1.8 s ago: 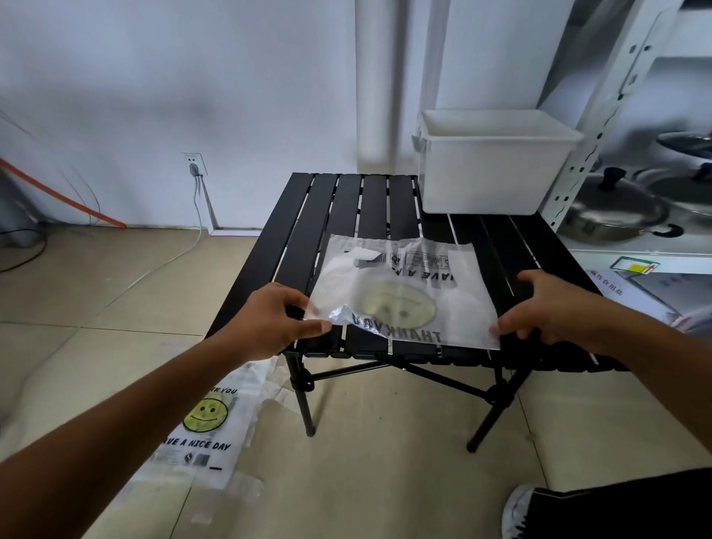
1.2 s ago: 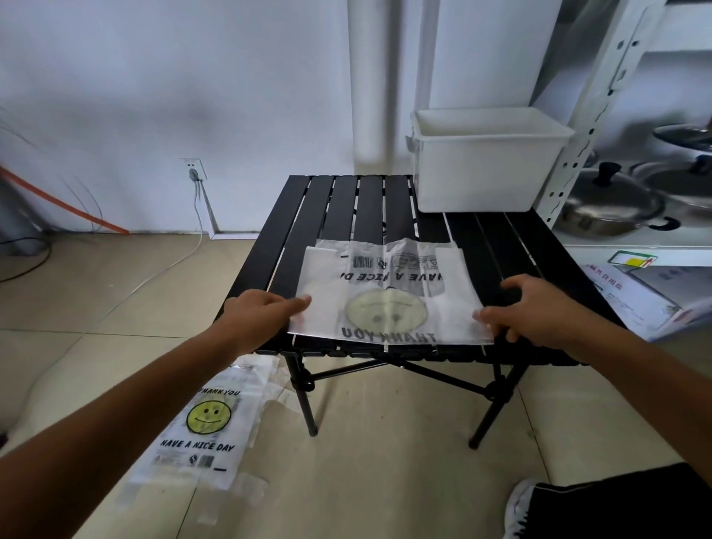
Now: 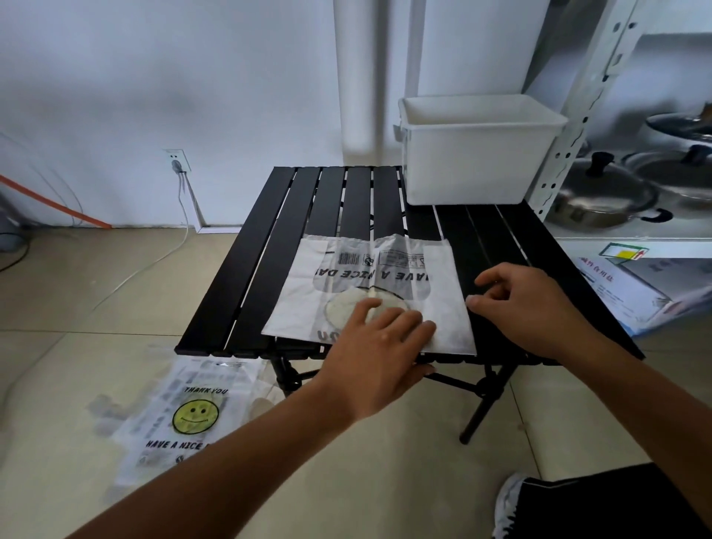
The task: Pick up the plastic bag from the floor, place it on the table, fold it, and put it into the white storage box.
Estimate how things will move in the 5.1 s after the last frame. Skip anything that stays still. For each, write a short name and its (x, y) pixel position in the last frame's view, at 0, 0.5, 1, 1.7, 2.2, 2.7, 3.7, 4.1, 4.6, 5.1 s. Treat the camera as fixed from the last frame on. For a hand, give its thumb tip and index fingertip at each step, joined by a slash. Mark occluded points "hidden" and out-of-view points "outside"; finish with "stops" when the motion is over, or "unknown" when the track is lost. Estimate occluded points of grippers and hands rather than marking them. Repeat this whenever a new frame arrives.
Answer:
white smiley-face plastic bag: (373, 293) (345, 284) (342, 305) (349, 274) (355, 285) (344, 267) (385, 256) (470, 130) (466, 103) hidden
left hand: (428, 367)/(425, 328) (345, 338)/(357, 335) (286, 359)/(287, 347) (273, 277)/(278, 288) (289, 265)/(282, 266) (361, 305)/(366, 275) (357, 236)/(352, 246) (415, 116)/(410, 132) (428, 97)/(413, 106) (429, 93)/(409, 85)
right hand: (466, 297)/(474, 282) (477, 288)/(475, 267) (401, 364)/(387, 263) (398, 289)/(395, 286) (404, 283)/(421, 254) (366, 282)/(362, 263) (418, 272)/(437, 249) (516, 145)/(518, 144) (519, 97)/(532, 87) (500, 97)/(511, 81)

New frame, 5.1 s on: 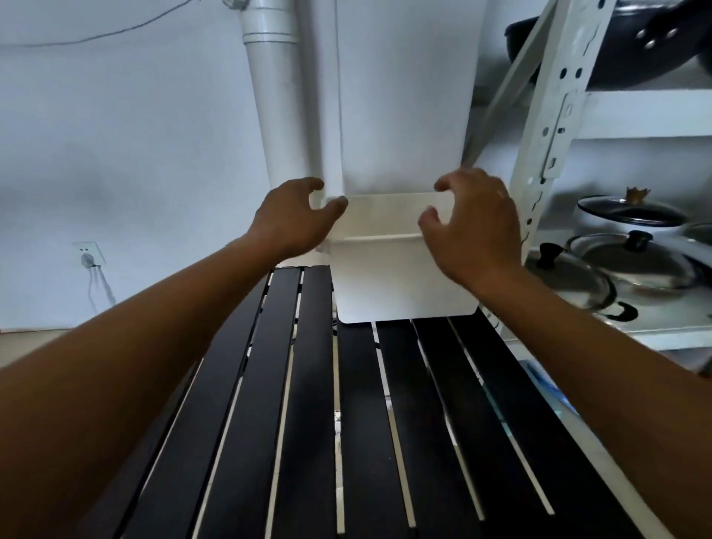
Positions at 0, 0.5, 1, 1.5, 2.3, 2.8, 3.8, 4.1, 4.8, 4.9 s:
white smiley-face plastic bag: outside outside outside outside outside outside (232, 365) (227, 216) (287, 449) (287, 432)
left hand: (343, 197)/(322, 185) outside outside outside outside outside (41, 284)/(47, 286) outside outside (129, 516)/outside
right hand: (427, 202)/(438, 184) outside/(67, 277) outside outside outside outside (260, 228)/(267, 228) (215, 10)/outside (377, 505)/(366, 538) (379, 461)/(371, 491)

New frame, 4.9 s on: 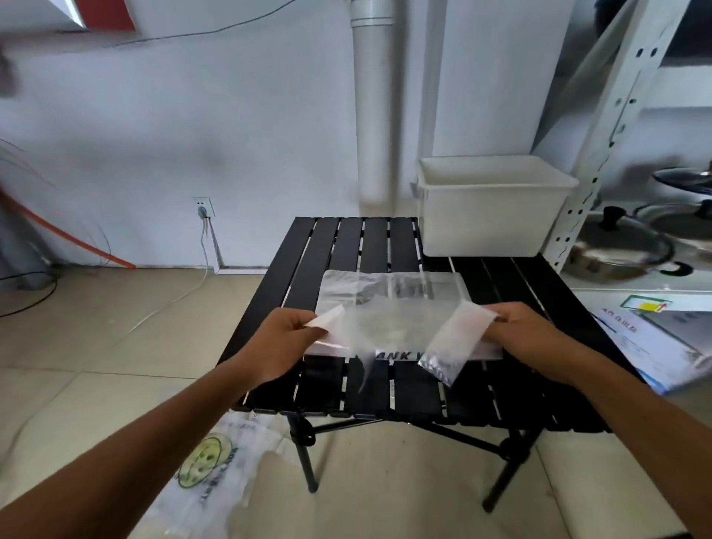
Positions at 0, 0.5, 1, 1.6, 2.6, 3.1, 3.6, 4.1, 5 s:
white smiley-face plastic bag: (395, 318) (400, 315) (401, 313) (407, 308) (380, 338) (384, 358) (382, 318) (378, 329) (382, 328)
left hand: (318, 335)/(326, 349) (336, 297)/(330, 313) (338, 289)/(312, 261) (459, 366)/(457, 338) (319, 370)/(345, 358) (314, 365)/(333, 351) (315, 317)/(326, 328) (320, 306)/(305, 299) (359, 321)/(343, 302)
right hand: (467, 325)/(462, 338) (466, 301)/(471, 316) (475, 310)/(485, 314) (489, 324)/(500, 324) (395, 423)/(386, 379) (429, 422)/(393, 351) (437, 339)/(438, 346) (432, 332)/(445, 315) (406, 335)/(431, 302)

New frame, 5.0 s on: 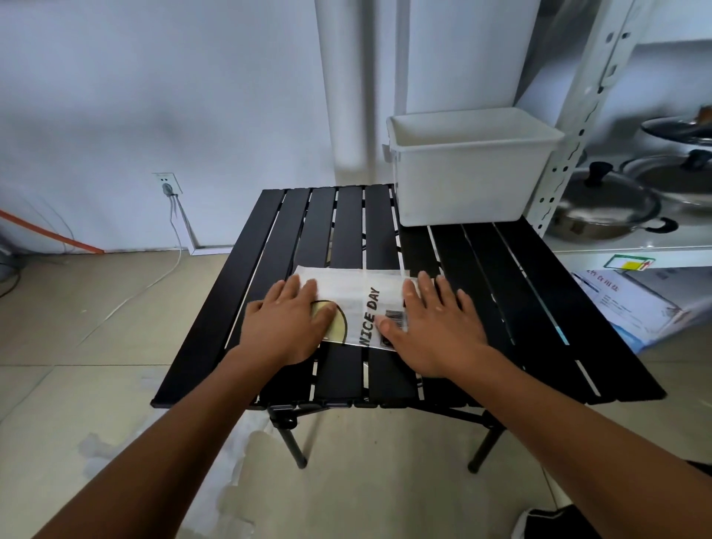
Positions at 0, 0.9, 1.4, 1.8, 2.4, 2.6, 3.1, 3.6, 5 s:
white smiley-face plastic bag: (356, 307) (432, 204) (463, 110) (451, 133) hidden hidden hidden hidden hidden
left hand: (330, 302)/(314, 282) (371, 183)/(374, 198) (418, 103)/(408, 116) (415, 134)/(397, 135) (414, 119)/(379, 90) (378, 144)/(343, 97) (196, 238)/(154, 162) (34, 328)/outside outside/(203, 489)
right hand: (380, 315)/(407, 276) (479, 221)/(480, 222) (522, 95)/(535, 84) (510, 127)/(511, 119) (461, 107)/(489, 93) (413, 136)/(442, 92) (194, 247)/(235, 157) (45, 339)/(70, 247) (221, 532)/(235, 512)

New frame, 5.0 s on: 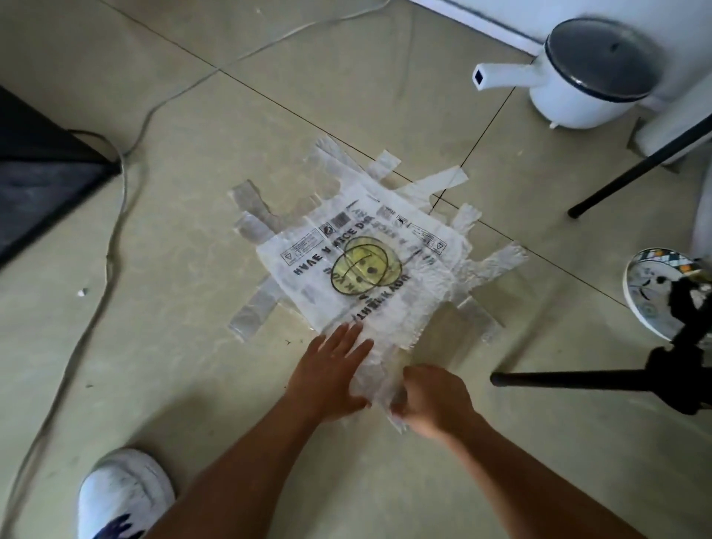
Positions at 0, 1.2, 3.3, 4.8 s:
white smiley-face plastic bag: (365, 272) outside outside outside

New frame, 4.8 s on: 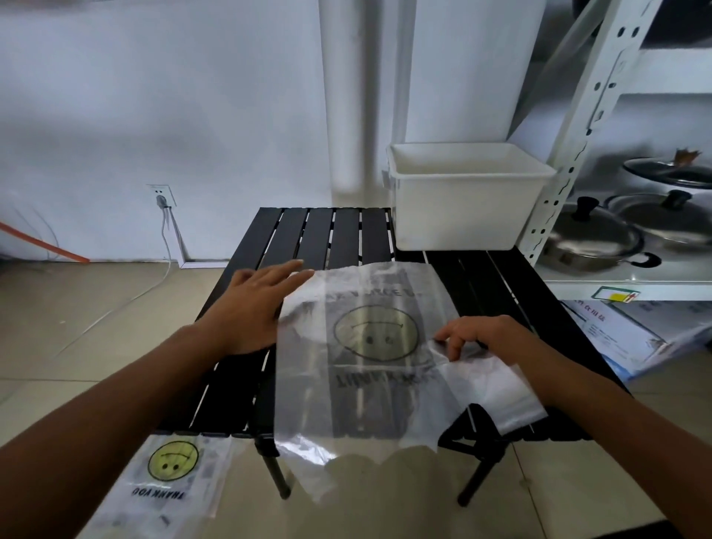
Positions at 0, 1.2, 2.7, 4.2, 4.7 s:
white smiley-face plastic bag: (373, 350) (373, 316) (372, 324) (367, 338) (375, 347)
left hand: (295, 317)/(312, 273) (296, 298)/(298, 318) (285, 358)/(278, 322) (378, 455)/(371, 373) (426, 458)/(419, 409)
right hand: (450, 370)/(426, 352) (445, 296)/(454, 331) (460, 360)/(480, 319) (421, 441)/(417, 397) (431, 432)/(439, 430)

